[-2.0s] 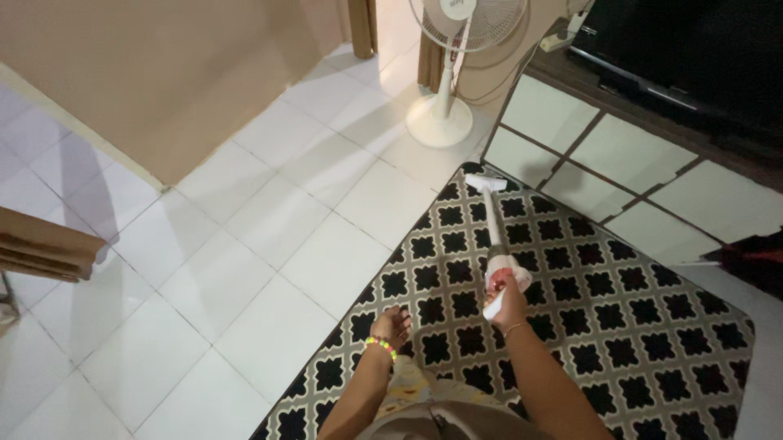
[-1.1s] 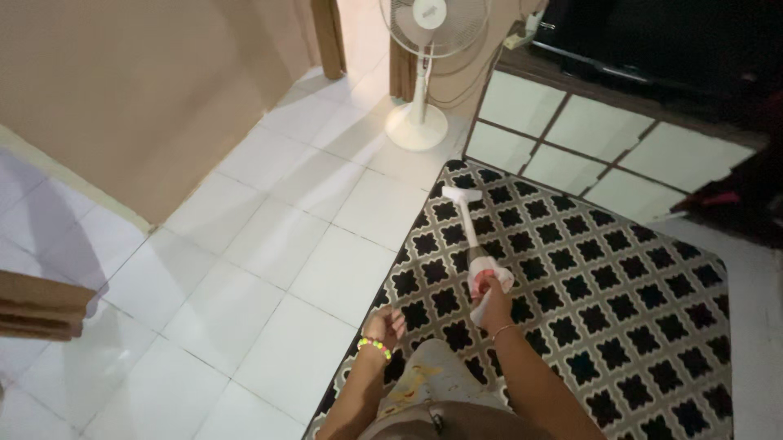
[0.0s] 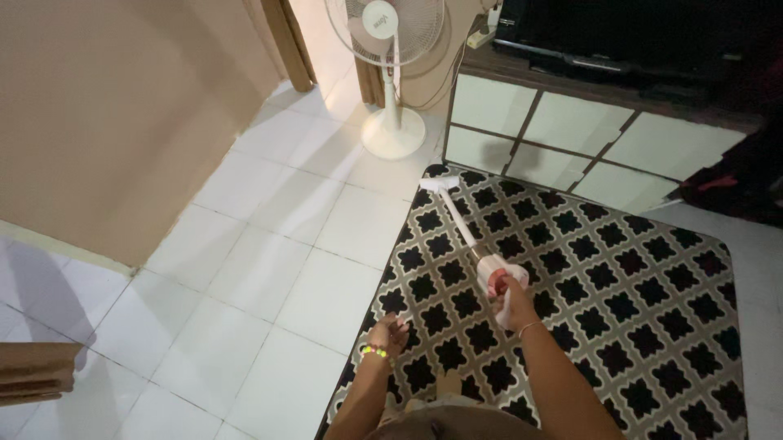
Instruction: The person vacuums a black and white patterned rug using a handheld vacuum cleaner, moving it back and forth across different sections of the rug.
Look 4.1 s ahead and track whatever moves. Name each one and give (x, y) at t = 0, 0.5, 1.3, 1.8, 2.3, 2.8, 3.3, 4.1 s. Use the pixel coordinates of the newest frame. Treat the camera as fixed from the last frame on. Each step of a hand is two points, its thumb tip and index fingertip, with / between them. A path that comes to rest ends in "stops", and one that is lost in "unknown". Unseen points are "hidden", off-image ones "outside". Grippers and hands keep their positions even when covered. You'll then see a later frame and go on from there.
white and pink handheld stick vacuum cleaner: (480, 252) (494, 234) (494, 217) (495, 228) (491, 211) (497, 248) (464, 293) (434, 338)
left hand: (393, 313)/(396, 311) (422, 297)/(425, 294) (415, 292)/(420, 294) (425, 289)/(427, 289) (419, 295)/(419, 288) (431, 296)/(434, 291) (398, 326)/(403, 322) (363, 376)/(354, 393)
right hand: (504, 273)/(501, 281) (522, 259)/(522, 267) (519, 237)/(525, 248) (532, 245)/(535, 256) (518, 229)/(522, 237) (527, 278)/(527, 286) (480, 315)/(479, 336) (463, 374)/(444, 379)

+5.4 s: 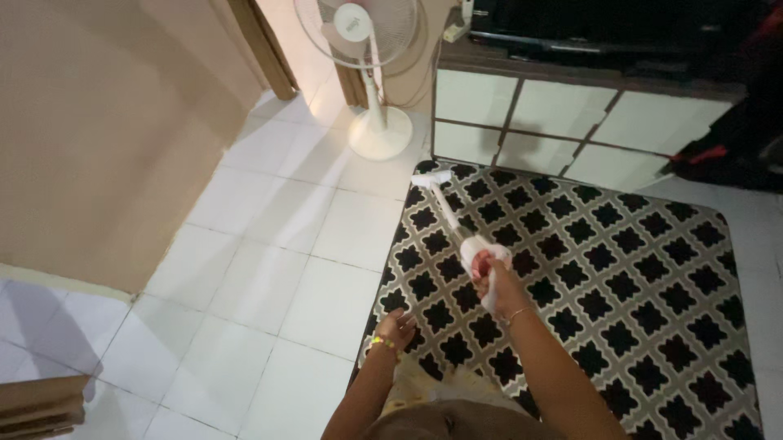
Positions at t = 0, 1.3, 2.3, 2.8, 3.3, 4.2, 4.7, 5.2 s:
white and pink handheld stick vacuum cleaner: (462, 236) (472, 212) (424, 322) (399, 381) (385, 436) (400, 412) (396, 324) (391, 303)
left hand: (401, 306)/(404, 304) (406, 290)/(412, 291) (384, 361)/(395, 363) (410, 419)/(426, 421) outside outside (398, 376)/(394, 345) (398, 357)/(394, 328)
right hand: (490, 258)/(487, 269) (505, 230)/(506, 240) (447, 357)/(431, 355) (415, 424)/(398, 430) outside outside outside outside

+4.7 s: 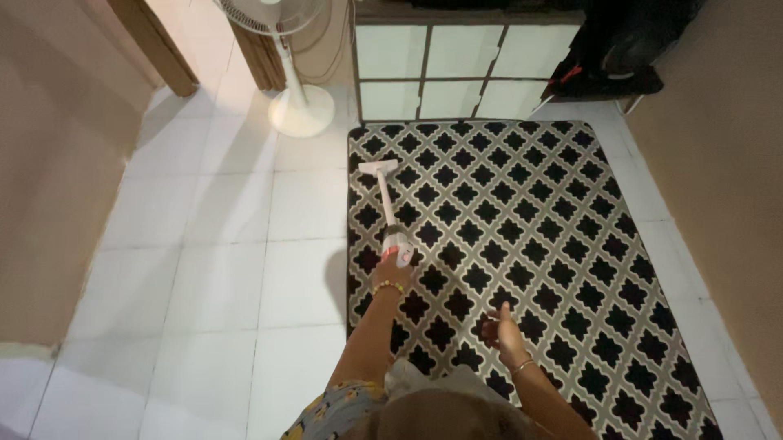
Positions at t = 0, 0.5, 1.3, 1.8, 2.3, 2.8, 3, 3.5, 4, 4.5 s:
white and pink handheld stick vacuum cleaner: (394, 230) (385, 215) (398, 312) (402, 340) (394, 275) (376, 216) (372, 211) (403, 251) (454, 343) (467, 350)
left hand: (409, 268)/(396, 249) (404, 255)/(392, 237) (416, 367)/(402, 346) (416, 398)/(403, 373) (412, 313)/(392, 295) (388, 243)/(372, 228) (392, 243)/(372, 228) (424, 297)/(411, 278) (474, 402)/(458, 378) (477, 411)/(462, 381)
right hand: (506, 301)/(484, 311) (502, 312)/(482, 320) (514, 361)/(494, 372) (509, 379)/(490, 389) (514, 339)/(492, 346) (502, 322)/(481, 334) (500, 324)/(481, 334) (521, 337)/(500, 346) (566, 408)/(542, 414) (575, 414)/(548, 417)

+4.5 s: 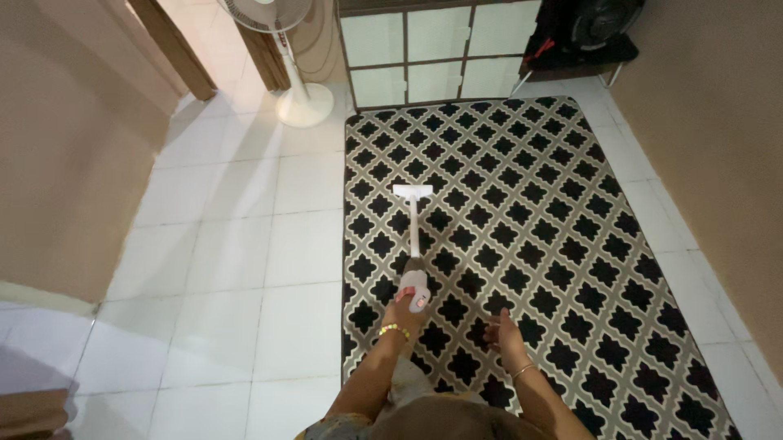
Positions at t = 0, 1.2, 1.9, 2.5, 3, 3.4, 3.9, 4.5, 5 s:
white and pink handheld stick vacuum cleaner: (415, 263) (396, 163) (410, 203) (424, 273) (429, 265) (440, 226) (434, 181) (428, 190) (421, 243)
left hand: (422, 311)/(412, 290) (403, 193)/(399, 181) (422, 244)/(413, 224) (429, 326)/(423, 300) (437, 312)/(431, 287) (449, 267)/(442, 246) (442, 215)/(434, 199) (436, 229)/(427, 212) (439, 286)/(427, 271)
right hand: (505, 309)/(486, 318) (485, 259)/(470, 269) (498, 271)/(482, 279) (504, 349)/(485, 355) (524, 356)/(503, 360) (536, 327)/(516, 329) (524, 277)/(507, 283) (534, 276)/(517, 282) (546, 337)/(523, 342)

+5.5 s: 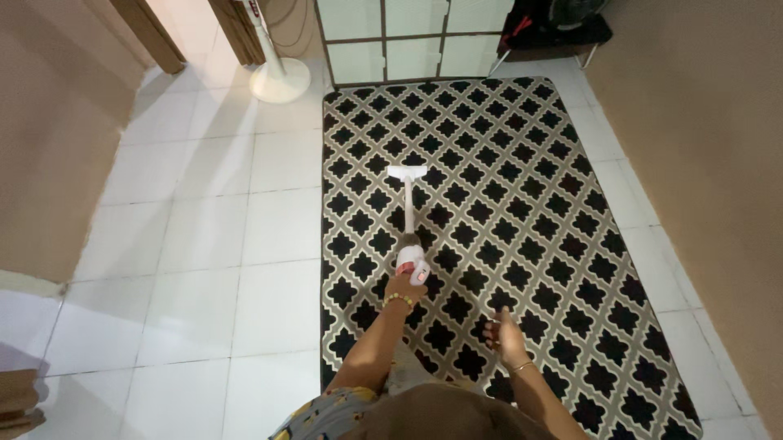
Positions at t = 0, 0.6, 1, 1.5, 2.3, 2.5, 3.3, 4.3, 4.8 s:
white and pink handheld stick vacuum cleaner: (409, 240) (405, 214) (403, 180) (389, 167) (375, 220) (373, 235) (366, 232) (348, 158) (336, 182)
left hand: (425, 289)/(414, 271) (424, 251)/(412, 235) (418, 215)/(408, 201) (401, 198)/(391, 187) (391, 260)/(378, 250) (388, 282)/(376, 274) (385, 273)/(371, 256) (367, 191)/(356, 180) (355, 216)/(342, 205)
right hand: (506, 304)/(488, 312) (505, 291)/(487, 297) (499, 270)/(482, 275) (488, 264)/(474, 271) (495, 278)/(482, 287) (493, 285)/(477, 294) (482, 272)/(467, 281) (450, 235)/(438, 245) (455, 243)/(442, 252)

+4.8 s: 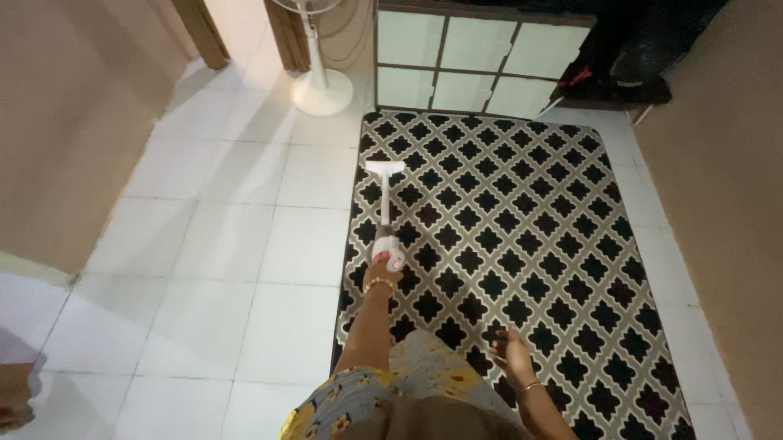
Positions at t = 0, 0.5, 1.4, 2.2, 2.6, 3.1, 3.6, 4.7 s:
white and pink handheld stick vacuum cleaner: (385, 231) (383, 297) (383, 277) (369, 204) (382, 221) (420, 302) (429, 353) (412, 354)
left hand: (401, 272)/(388, 256) (394, 347)/(383, 337) (396, 327)/(381, 310) (382, 236)/(374, 226) (404, 255)/(391, 246) (443, 326)/(435, 319) (446, 371)/(448, 359) (333, 410)/(318, 383)
right hand: (511, 324)/(493, 328) (520, 373)/(502, 380) (513, 340)/(497, 349) (486, 312)/(471, 321) (486, 310)/(473, 319) (464, 354)/(451, 364) (466, 388)/(439, 386) (416, 401)/(419, 395)

